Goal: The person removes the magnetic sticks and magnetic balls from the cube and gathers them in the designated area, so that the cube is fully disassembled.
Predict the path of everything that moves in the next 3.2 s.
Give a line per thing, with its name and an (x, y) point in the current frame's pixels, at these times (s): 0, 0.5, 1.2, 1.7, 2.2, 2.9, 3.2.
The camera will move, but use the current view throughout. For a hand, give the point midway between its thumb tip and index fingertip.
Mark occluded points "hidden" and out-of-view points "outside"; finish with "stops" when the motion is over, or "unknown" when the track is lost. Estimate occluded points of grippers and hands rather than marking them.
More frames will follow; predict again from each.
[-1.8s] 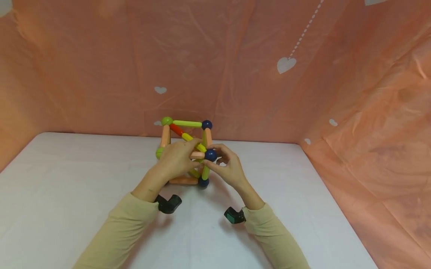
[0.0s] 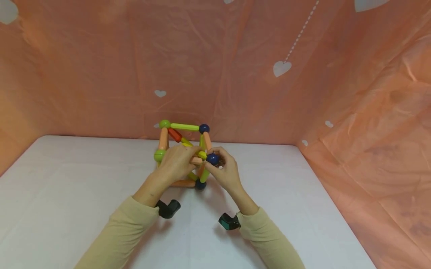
dark blue magnetic ball: (213, 159) (214, 162) (212, 162) (211, 162) (218, 158) (231, 158) (231, 157)
right hand: (203, 158) (204, 159) (204, 163) (205, 160) (215, 154) (227, 153) (228, 152)

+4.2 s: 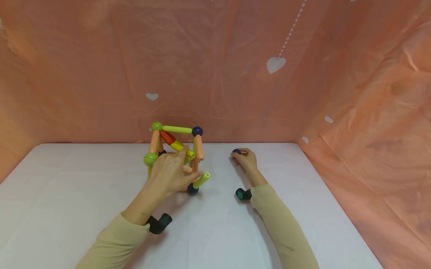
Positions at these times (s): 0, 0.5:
left hand: (192, 161) (177, 161)

